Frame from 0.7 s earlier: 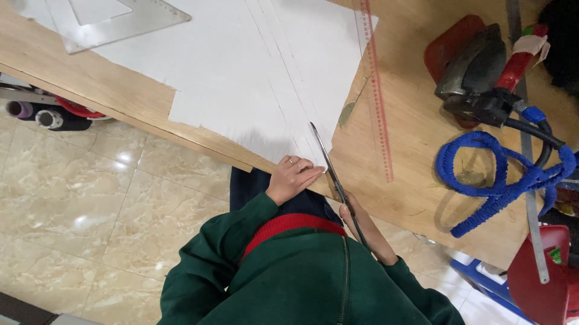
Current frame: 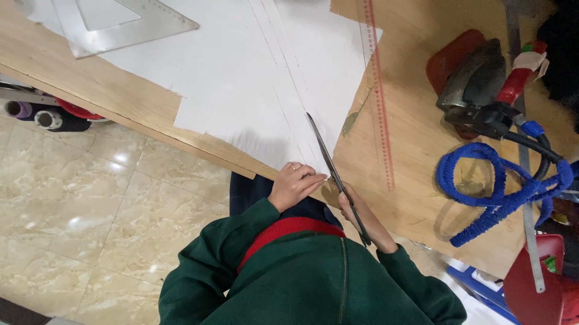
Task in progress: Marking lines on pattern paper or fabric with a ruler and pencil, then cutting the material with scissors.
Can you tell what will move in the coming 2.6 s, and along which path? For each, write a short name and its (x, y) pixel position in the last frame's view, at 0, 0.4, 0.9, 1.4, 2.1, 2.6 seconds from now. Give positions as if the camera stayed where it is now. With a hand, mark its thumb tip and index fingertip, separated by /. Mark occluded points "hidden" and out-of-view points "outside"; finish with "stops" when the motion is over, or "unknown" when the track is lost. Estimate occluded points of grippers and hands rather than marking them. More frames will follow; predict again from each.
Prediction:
large black tailor's scissors: (337, 179) (334, 176) (326, 161) (322, 157) (315, 138) (311, 130)
left hand: (322, 179)/(323, 177) (320, 181)/(321, 178) (311, 177)/(313, 174) (300, 172)/(298, 171) (269, 138)/(271, 133) (270, 137)/(271, 131)
right hand: (341, 191)/(332, 181) (340, 187)/(327, 180) (329, 173)/(321, 168) (329, 165)/(314, 167) (318, 149)/(310, 148) (310, 135)/(310, 136)

